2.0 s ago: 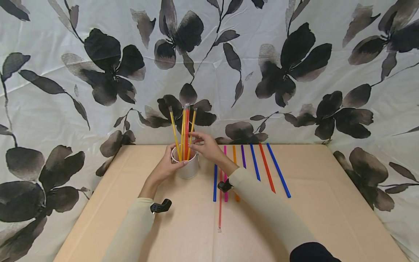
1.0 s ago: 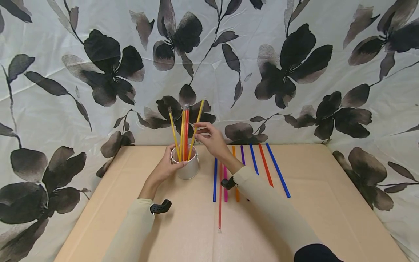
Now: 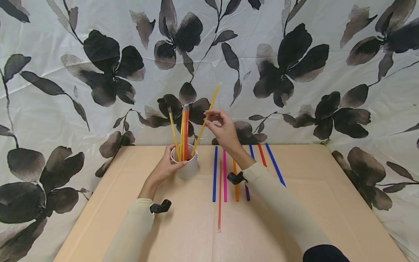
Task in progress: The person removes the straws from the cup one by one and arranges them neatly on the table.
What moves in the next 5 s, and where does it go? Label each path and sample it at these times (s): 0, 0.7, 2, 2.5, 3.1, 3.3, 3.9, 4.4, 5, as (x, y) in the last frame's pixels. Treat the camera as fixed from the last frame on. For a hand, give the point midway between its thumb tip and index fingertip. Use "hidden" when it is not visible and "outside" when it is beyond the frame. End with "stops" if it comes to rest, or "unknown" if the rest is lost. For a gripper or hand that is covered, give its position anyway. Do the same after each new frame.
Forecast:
wrapped yellow straw: (205, 121) (217, 124) (232, 161) (232, 172) (231, 184) (231, 187) (231, 192) stops
right hand: (205, 117) (215, 121) (229, 148) (229, 162) (228, 174) (228, 177) (228, 181) stops

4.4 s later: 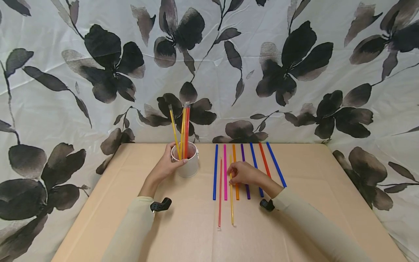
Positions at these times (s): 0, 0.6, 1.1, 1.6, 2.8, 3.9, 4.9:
right hand: (228, 180) (228, 180) (228, 180) (226, 172) (203, 143) (186, 139) (190, 138)

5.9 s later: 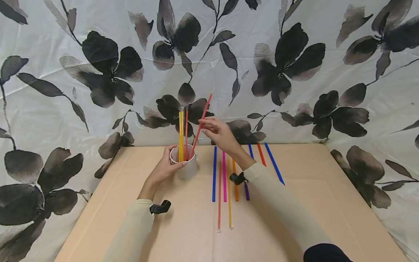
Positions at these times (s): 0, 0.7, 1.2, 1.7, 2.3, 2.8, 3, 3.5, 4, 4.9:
wrapped red straw: (200, 127) (212, 124) (218, 130) (224, 138) (229, 152) (234, 164) (237, 170) (238, 180) (240, 184) (240, 189)
right hand: (199, 126) (210, 122) (217, 126) (222, 131) (227, 146) (234, 155) (236, 161) (236, 170) (237, 173) (236, 178)

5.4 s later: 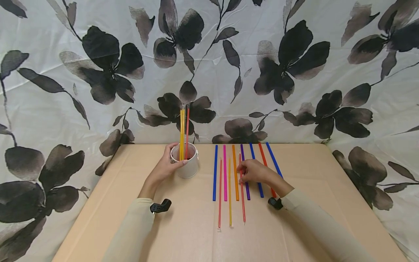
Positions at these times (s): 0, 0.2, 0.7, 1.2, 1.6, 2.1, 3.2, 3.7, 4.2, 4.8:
right hand: (237, 178) (237, 178) (237, 179) (238, 180) (239, 177) (234, 168) (210, 150) (200, 142) (190, 139) (184, 141)

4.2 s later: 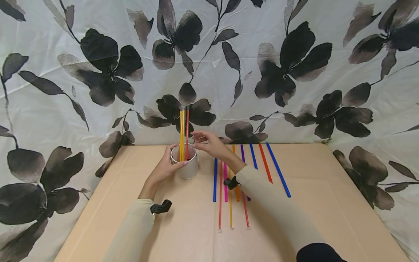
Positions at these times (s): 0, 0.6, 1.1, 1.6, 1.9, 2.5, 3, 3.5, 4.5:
wrapped red straw: (187, 134) (187, 134) (192, 132) (197, 131) (200, 129) (208, 123) (219, 131) (227, 137) (239, 152)
right hand: (190, 140) (184, 142) (190, 138) (197, 135) (199, 131) (207, 124) (217, 129) (226, 134) (238, 146)

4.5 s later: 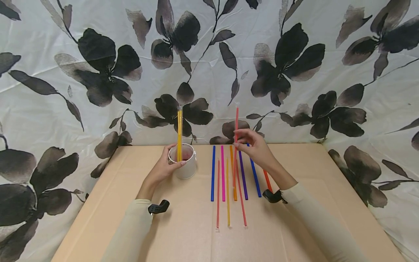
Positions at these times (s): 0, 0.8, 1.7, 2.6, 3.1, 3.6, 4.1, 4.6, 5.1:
wrapped red straw: (236, 147) (246, 160) (249, 176) (250, 186) (250, 186) (250, 186) (252, 188) stops
right hand: (235, 140) (244, 151) (246, 165) (245, 175) (246, 176) (246, 176) (247, 178) (245, 174) (235, 163)

